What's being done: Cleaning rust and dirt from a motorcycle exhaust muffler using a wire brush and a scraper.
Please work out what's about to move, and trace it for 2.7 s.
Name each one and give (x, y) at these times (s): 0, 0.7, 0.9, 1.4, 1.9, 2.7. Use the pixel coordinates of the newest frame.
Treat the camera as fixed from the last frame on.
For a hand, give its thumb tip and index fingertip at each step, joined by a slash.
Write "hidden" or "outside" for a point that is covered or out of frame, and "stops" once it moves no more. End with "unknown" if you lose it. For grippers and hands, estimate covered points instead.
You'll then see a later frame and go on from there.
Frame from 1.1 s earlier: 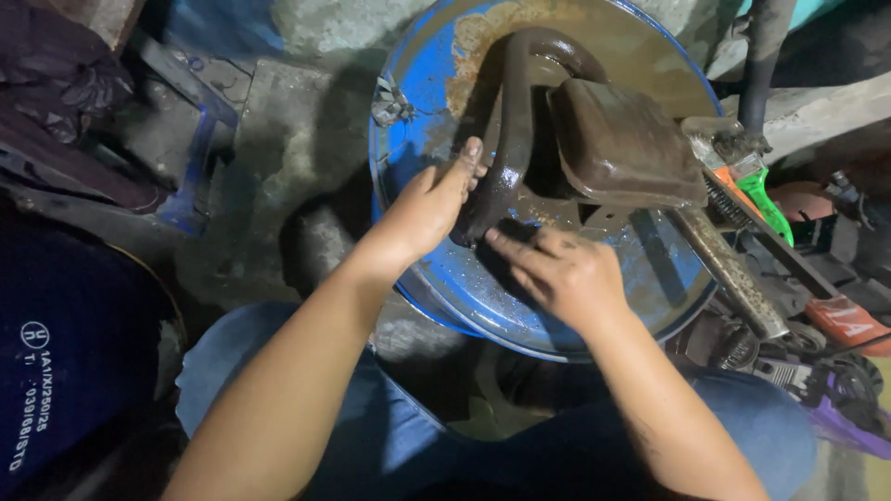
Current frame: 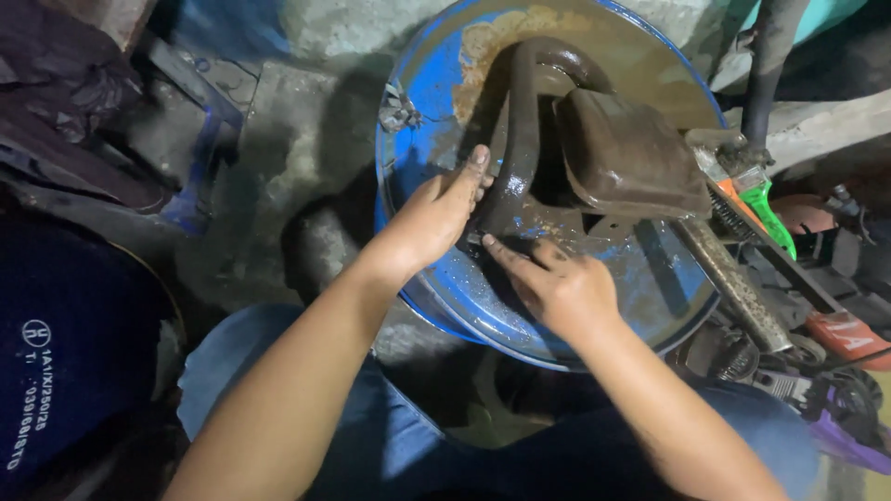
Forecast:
left hand: (488, 145)/(496, 192) (473, 141)/(490, 185) stops
right hand: (522, 266)/(498, 242) (524, 254)/(498, 224) (536, 247)/(519, 225) (547, 250)/(524, 213) (539, 261)/(511, 235) (528, 268)/(492, 240)

